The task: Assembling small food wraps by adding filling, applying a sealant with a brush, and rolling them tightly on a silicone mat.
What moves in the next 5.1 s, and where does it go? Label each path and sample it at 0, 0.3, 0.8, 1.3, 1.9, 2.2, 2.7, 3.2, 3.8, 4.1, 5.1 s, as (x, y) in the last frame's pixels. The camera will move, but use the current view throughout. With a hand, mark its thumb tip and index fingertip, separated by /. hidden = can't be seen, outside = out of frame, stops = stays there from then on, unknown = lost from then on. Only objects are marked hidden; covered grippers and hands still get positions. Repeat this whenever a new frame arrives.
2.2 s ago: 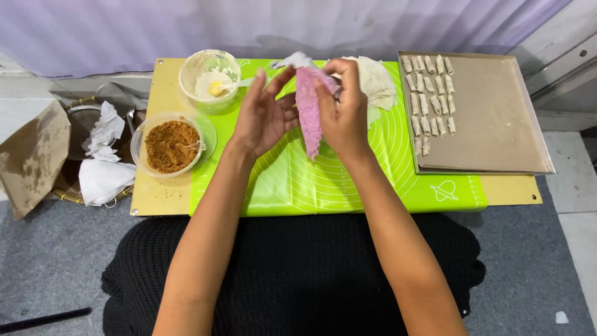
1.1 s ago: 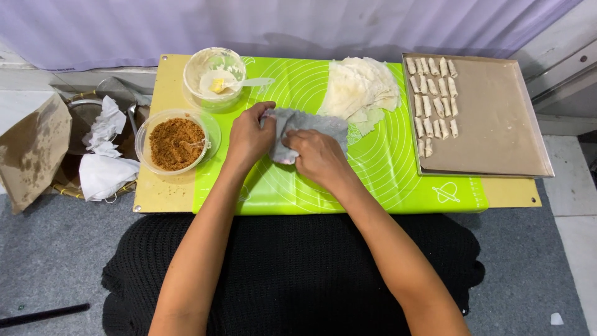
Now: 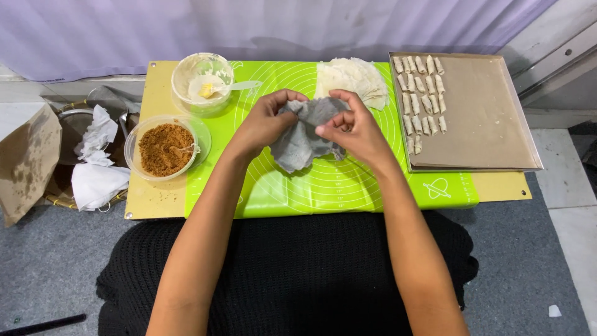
pink and grey cloth: (304, 133) (304, 140) (344, 88) (361, 61) (342, 64) (357, 64) (353, 64) (352, 61) (359, 58) (359, 61) (355, 63)
left hand: (297, 123)/(311, 103) (304, 130)/(311, 95) (309, 81)/(322, 59) (336, 81)/(346, 75) (320, 89)/(331, 81) (339, 79)/(337, 80) (329, 63)/(325, 74) (326, 59)/(319, 73) (335, 53)/(330, 59) (332, 59)/(327, 65) (328, 63)/(324, 65)
right hand: (318, 134)/(331, 92) (317, 136)/(325, 138) (360, 81)/(374, 81) (375, 62)/(388, 49) (368, 42)/(367, 34) (377, 45)/(394, 37) (325, 108)/(336, 105) (343, 100)/(338, 98) (328, 105)/(334, 101) (327, 101)/(335, 101) (344, 103)/(337, 97)

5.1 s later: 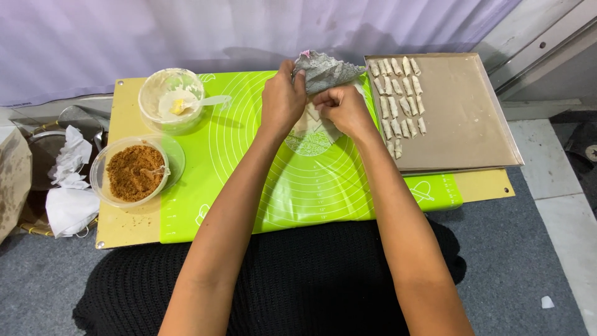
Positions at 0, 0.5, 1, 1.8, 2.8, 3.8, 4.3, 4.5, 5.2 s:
pink and grey cloth: (326, 71) (321, 71) (332, 76) (314, 93) stops
triangular pastry wrapper: hidden (331, 96) (398, 87) (286, 170) (253, 162) (249, 168) stops
small clear plastic spoon: (157, 171) (157, 171) (157, 171) (157, 171) (157, 171) (157, 171) (157, 171) (154, 167) (157, 158)
left hand: (300, 72)/(297, 74) (304, 82)/(298, 79) (310, 87)/(312, 86) (291, 174)/(297, 149) (246, 171)/(243, 158) (248, 181)/(245, 172) (241, 182)/(237, 167) (243, 187)/(237, 170) (251, 189)/(246, 179)
right hand: (320, 110)/(313, 105) (341, 91)/(332, 86) (414, 72)/(409, 67) (297, 153)/(299, 141) (258, 161)/(261, 129) (265, 157)/(259, 151) (166, 184)/(157, 156) (159, 171)/(148, 160) (155, 154)/(143, 147)

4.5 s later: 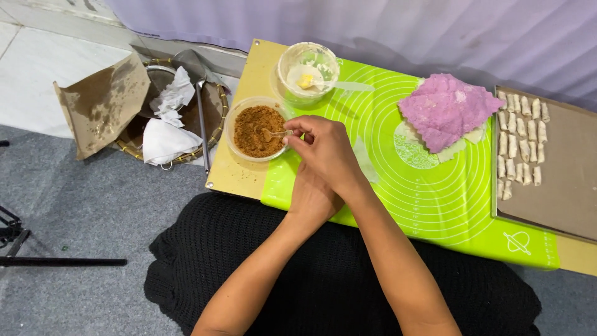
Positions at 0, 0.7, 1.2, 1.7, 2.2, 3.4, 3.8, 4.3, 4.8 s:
small clear plastic spoon: (279, 133) (283, 126) (285, 126) (280, 129) (281, 130) (282, 133) (297, 127) (378, 152) (383, 166)
left hand: (341, 178)/(342, 160) (341, 182)/(339, 170) (339, 179)/(339, 173) (338, 186)/(335, 179) (338, 182)/(338, 168) (337, 180)/(337, 171) (341, 177)/(344, 173) (347, 176)/(350, 166) (346, 174)/(349, 165)
right hand: (287, 139)/(282, 126) (287, 123)/(281, 113) (301, 119)/(298, 110) (289, 123)/(281, 117) (294, 121)/(289, 113) (295, 122)/(292, 113) (312, 120)/(309, 109) (395, 149)/(399, 137) (401, 166)/(404, 158)

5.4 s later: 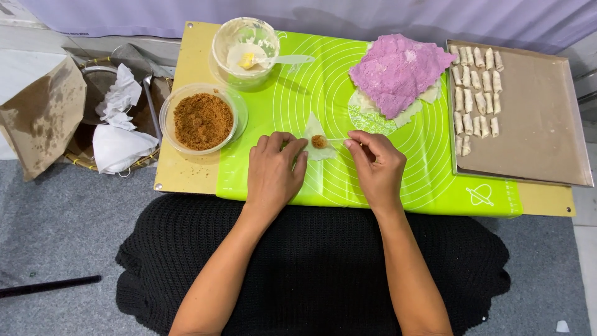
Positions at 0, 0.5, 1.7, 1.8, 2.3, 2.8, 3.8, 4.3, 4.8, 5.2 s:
small clear plastic spoon: (333, 141) (333, 144) (329, 146) (328, 147) (325, 146) (322, 149) (326, 148) (328, 144) (323, 149) (335, 144)
left hand: (303, 154)/(304, 144) (303, 155)/(303, 143) (300, 155)/(301, 146) (297, 156)/(298, 148) stops
right hand: (349, 140)/(349, 133) (346, 144)/(344, 140) (346, 150)/(337, 147) (346, 150)/(337, 148) (343, 155)/(331, 159) (340, 156)/(329, 160) (346, 153)/(334, 156) (350, 150)/(338, 150) (345, 154)/(332, 157) (357, 145)/(351, 138)

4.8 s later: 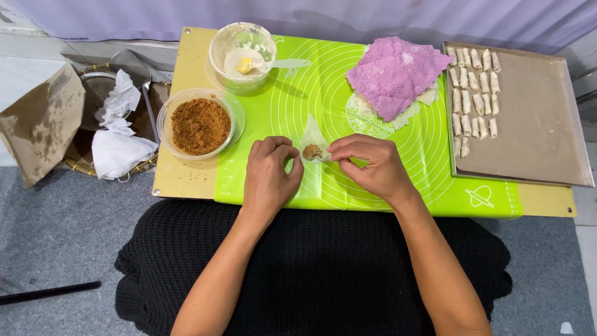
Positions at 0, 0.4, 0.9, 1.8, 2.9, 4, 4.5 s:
small clear plastic spoon: (321, 152) (333, 147) (330, 153) (338, 154) (341, 160) (334, 144) (330, 145)
right hand: (343, 157)/(330, 160) (355, 148)/(349, 140) (347, 151)/(344, 143) (357, 150)/(351, 143) (361, 170)/(348, 171) (347, 140)/(344, 133) (341, 142)/(338, 134)

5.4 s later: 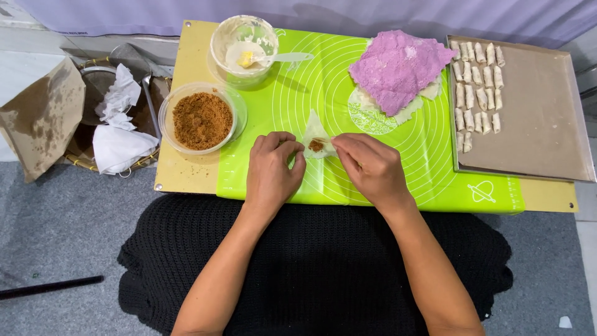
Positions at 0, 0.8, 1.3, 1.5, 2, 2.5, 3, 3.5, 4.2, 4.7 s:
right hand: (338, 145)/(330, 141) (334, 130)/(331, 124) (333, 129)/(328, 123) (339, 130)/(335, 124) (344, 127)/(337, 122) (341, 135)/(333, 130) (332, 131)/(325, 128) (334, 129)/(327, 127) (327, 116)/(321, 114) (332, 138)/(324, 139)

